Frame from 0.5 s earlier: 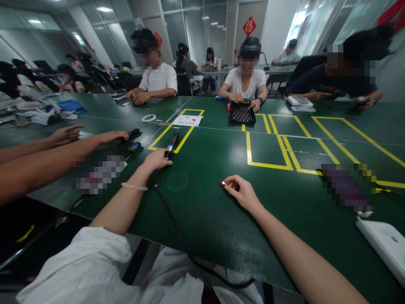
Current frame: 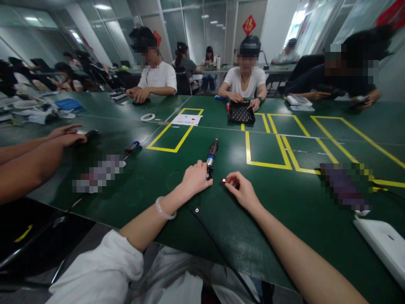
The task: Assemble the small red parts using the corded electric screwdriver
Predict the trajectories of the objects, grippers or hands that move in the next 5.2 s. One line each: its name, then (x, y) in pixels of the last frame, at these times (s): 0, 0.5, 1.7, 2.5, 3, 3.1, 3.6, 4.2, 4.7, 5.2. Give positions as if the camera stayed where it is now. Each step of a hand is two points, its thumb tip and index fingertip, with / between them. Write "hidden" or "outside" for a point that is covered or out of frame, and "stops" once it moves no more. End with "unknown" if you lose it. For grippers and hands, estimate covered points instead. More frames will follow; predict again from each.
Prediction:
corded electric screwdriver: (211, 159) (225, 165) (193, 156) (163, 143) stops
left hand: (212, 179)/(206, 169) (222, 189)/(220, 176) (190, 171)/(186, 157) (160, 157)/(155, 153) (221, 172)/(225, 171) (226, 179)/(231, 173) (225, 180)/(223, 182) (224, 184)/(223, 178) stops

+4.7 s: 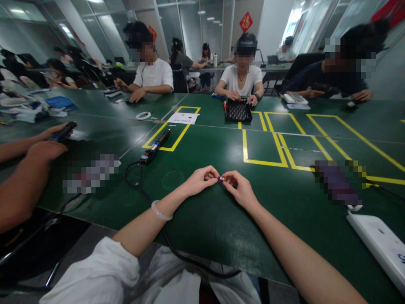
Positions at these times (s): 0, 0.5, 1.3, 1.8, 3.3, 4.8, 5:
corded electric screwdriver: (156, 145) (156, 145) (156, 145) (156, 145) (156, 145) (187, 154) (205, 161)
left hand: (219, 180)/(219, 178) (219, 181)/(219, 179) (220, 182)/(219, 180) (219, 181)/(219, 179) (217, 183)/(214, 187) (189, 171)/(185, 158) (207, 180)/(204, 165)

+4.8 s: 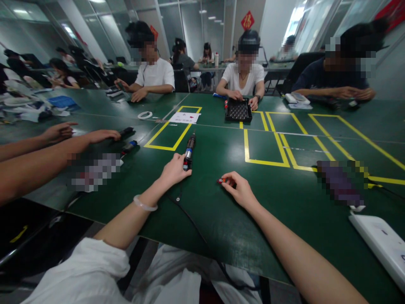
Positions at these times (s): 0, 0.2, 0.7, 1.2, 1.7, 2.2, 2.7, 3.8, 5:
corded electric screwdriver: (189, 153) (208, 160) (223, 164) (224, 163) (206, 158) (167, 146) (163, 142) (161, 145) (161, 145)
left hand: (191, 171)/(187, 157) (209, 179)/(206, 164) (220, 187)/(222, 168) (223, 184)/(220, 168) (202, 176)/(201, 160) (165, 159)/(161, 148) (160, 153)/(156, 151) (224, 182)/(222, 180) (222, 180)/(222, 178)
right hand: (224, 183)/(222, 180) (225, 183)/(224, 179) (225, 184)/(224, 182) (228, 182)/(223, 180) (225, 186)/(220, 184) (224, 187)/(220, 188) (223, 187)/(220, 187) (223, 183)/(224, 177) (226, 182)/(225, 179)

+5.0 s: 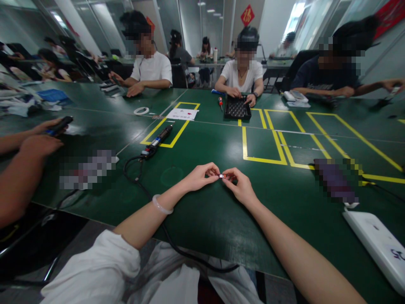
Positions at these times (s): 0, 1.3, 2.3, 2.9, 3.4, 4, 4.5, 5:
corded electric screwdriver: (157, 142) (161, 141) (220, 161) (220, 160) (205, 155) (154, 138) (155, 134) (150, 141)
left hand: (219, 178)/(220, 175) (162, 157)/(158, 149) (220, 184)/(216, 171) (221, 182)/(215, 166) (201, 173)/(198, 158) (154, 153)/(148, 143) (162, 145)/(159, 145) (223, 177)/(228, 172)
right hand: (224, 180)/(223, 176) (223, 180)/(223, 177) (224, 182)/(223, 180) (226, 184)/(220, 177) (224, 185)/(220, 181) (223, 184)/(219, 184) (222, 185)/(218, 185) (220, 184)/(219, 179)

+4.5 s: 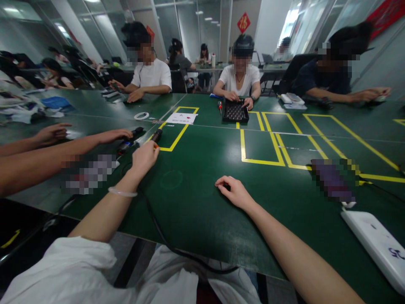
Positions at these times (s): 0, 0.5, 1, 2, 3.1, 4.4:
corded electric screwdriver: (155, 139) (150, 145) (150, 145) (150, 145) (150, 145) (194, 155)
left hand: (162, 149)/(159, 149) (221, 179)/(226, 174) (219, 178)/(218, 181) (218, 184)/(218, 179) (218, 182)/(217, 183) (196, 172)/(191, 160)
right hand: (220, 186)/(216, 187) (218, 186)/(217, 181) (219, 183)/(219, 179) stops

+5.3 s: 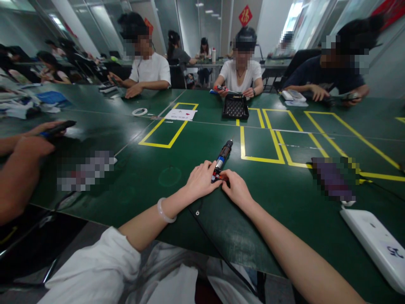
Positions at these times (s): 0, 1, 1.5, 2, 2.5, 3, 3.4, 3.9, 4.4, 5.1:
corded electric screwdriver: (221, 160) (163, 143) (151, 139) (149, 142) stops
left hand: (221, 181)/(219, 164) (161, 157)/(156, 147) (149, 152)/(141, 149) (201, 159)/(205, 161) (216, 172)/(217, 176) (217, 179)/(217, 176) (215, 179)/(216, 175) (213, 181)/(213, 183) (212, 182)/(211, 185) (213, 181)/(210, 186)

